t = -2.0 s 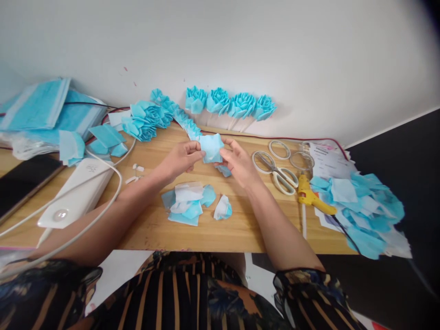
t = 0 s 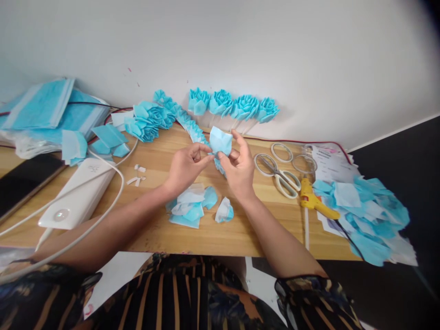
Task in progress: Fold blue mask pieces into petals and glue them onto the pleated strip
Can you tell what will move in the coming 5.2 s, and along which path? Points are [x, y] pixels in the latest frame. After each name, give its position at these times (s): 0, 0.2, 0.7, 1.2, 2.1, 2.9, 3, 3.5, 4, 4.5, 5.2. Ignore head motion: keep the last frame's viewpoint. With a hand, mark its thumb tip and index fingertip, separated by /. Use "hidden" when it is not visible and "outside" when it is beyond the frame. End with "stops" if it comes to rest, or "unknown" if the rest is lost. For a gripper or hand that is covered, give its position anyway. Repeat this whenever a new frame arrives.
light blue square mask piece: [221, 141] [219, 142] [219, 143] [221, 141] [224, 146] [234, 143] [232, 144] [212, 157] [198, 172] [197, 165] [197, 165]
left hand: [213, 155]/[210, 155] [213, 156]/[209, 156] [207, 153]/[206, 156] [208, 153]/[205, 153] [212, 154]/[209, 156] [202, 145]/[195, 149] [200, 143]/[192, 147] [192, 134]/[188, 137] [201, 143]/[194, 148] [204, 155]/[199, 160] [195, 156]/[206, 159]

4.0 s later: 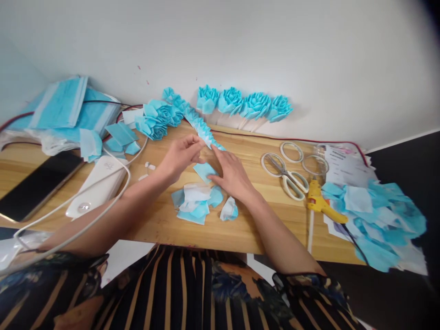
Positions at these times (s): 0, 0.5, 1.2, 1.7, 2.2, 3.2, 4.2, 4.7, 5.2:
left hand: [208, 144]/[201, 149] [210, 156]/[206, 161] [202, 158]/[212, 160] [203, 154]/[217, 157] [188, 138]/[211, 143] [204, 153]/[206, 167] [214, 178]/[213, 186] [217, 191]/[219, 197] [216, 235]/[214, 232]
right hand: [208, 176]/[207, 145] [231, 154]/[225, 145] [209, 160]/[204, 154] [227, 139]/[224, 145] [208, 160]/[204, 161] [218, 148]/[223, 159] [207, 150]/[216, 153] [191, 150]/[192, 147] [184, 147]/[176, 140]

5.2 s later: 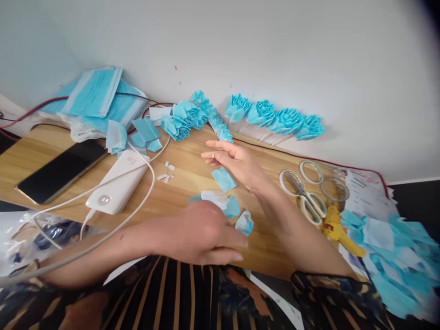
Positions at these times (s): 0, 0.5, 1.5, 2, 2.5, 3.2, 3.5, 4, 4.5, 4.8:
left hand: [242, 256]/[236, 250] [177, 214]/[184, 214] [166, 203]/[173, 201] [160, 191]/[168, 182] [159, 182]/[168, 175] [165, 176]/[168, 171] [166, 178]/[167, 177] [158, 190]/[164, 187] [159, 190]/[164, 186] [159, 191]/[166, 183]
right hand: [212, 154]/[204, 146] [185, 163]/[187, 167] [183, 167]/[182, 171] [187, 169]/[171, 169] [174, 169]/[174, 173] [191, 178]/[179, 172] [185, 177]/[183, 178] [182, 176]/[167, 180] [175, 179]/[168, 182] [175, 179]/[168, 182]

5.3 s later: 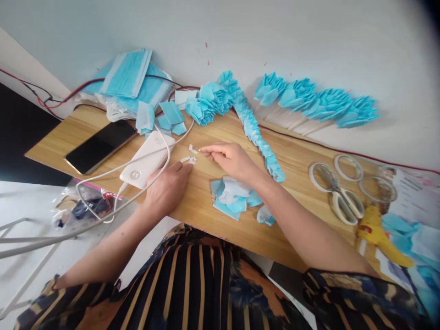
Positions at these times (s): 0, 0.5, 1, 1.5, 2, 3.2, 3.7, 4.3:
left hand: [184, 173]/[189, 170] [186, 175]/[191, 168] [183, 172]/[187, 169] [183, 164]/[183, 168] [188, 168]/[191, 167] [188, 168]/[189, 170] [225, 167]/[218, 178] [254, 144]/[242, 156]
right hand: [213, 154]/[196, 152] [209, 162]/[191, 164] [204, 164]/[192, 167] [204, 163]/[192, 167] [204, 163]/[192, 167] [253, 160]/[242, 155] [287, 162]/[282, 161] [303, 157]/[298, 147]

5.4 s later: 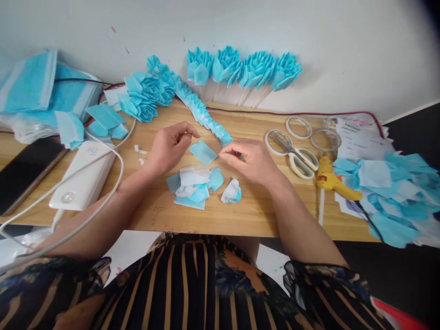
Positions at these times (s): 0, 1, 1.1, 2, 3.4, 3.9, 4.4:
small stack of blue and white mask pieces: [193, 187] [214, 156] [214, 155] [189, 166] [169, 163] [185, 180] [191, 178]
white and blue square mask piece: hidden hidden hidden hidden [196, 194] [203, 207] [203, 207]
right hand: [219, 156]/[219, 161] [216, 145]/[216, 149] [218, 144]/[218, 147] [208, 163]/[196, 161] [207, 191]/[198, 191] [192, 188]/[183, 148] [195, 178]/[186, 146]

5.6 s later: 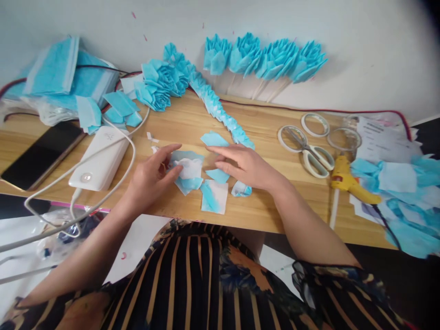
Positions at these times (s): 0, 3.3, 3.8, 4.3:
rounded blue mask petal: [218, 175] [220, 151] [214, 160] hidden
right hand: [218, 163]/[205, 149] [228, 160]/[221, 156] [237, 133]/[226, 125] [220, 177]/[224, 182]

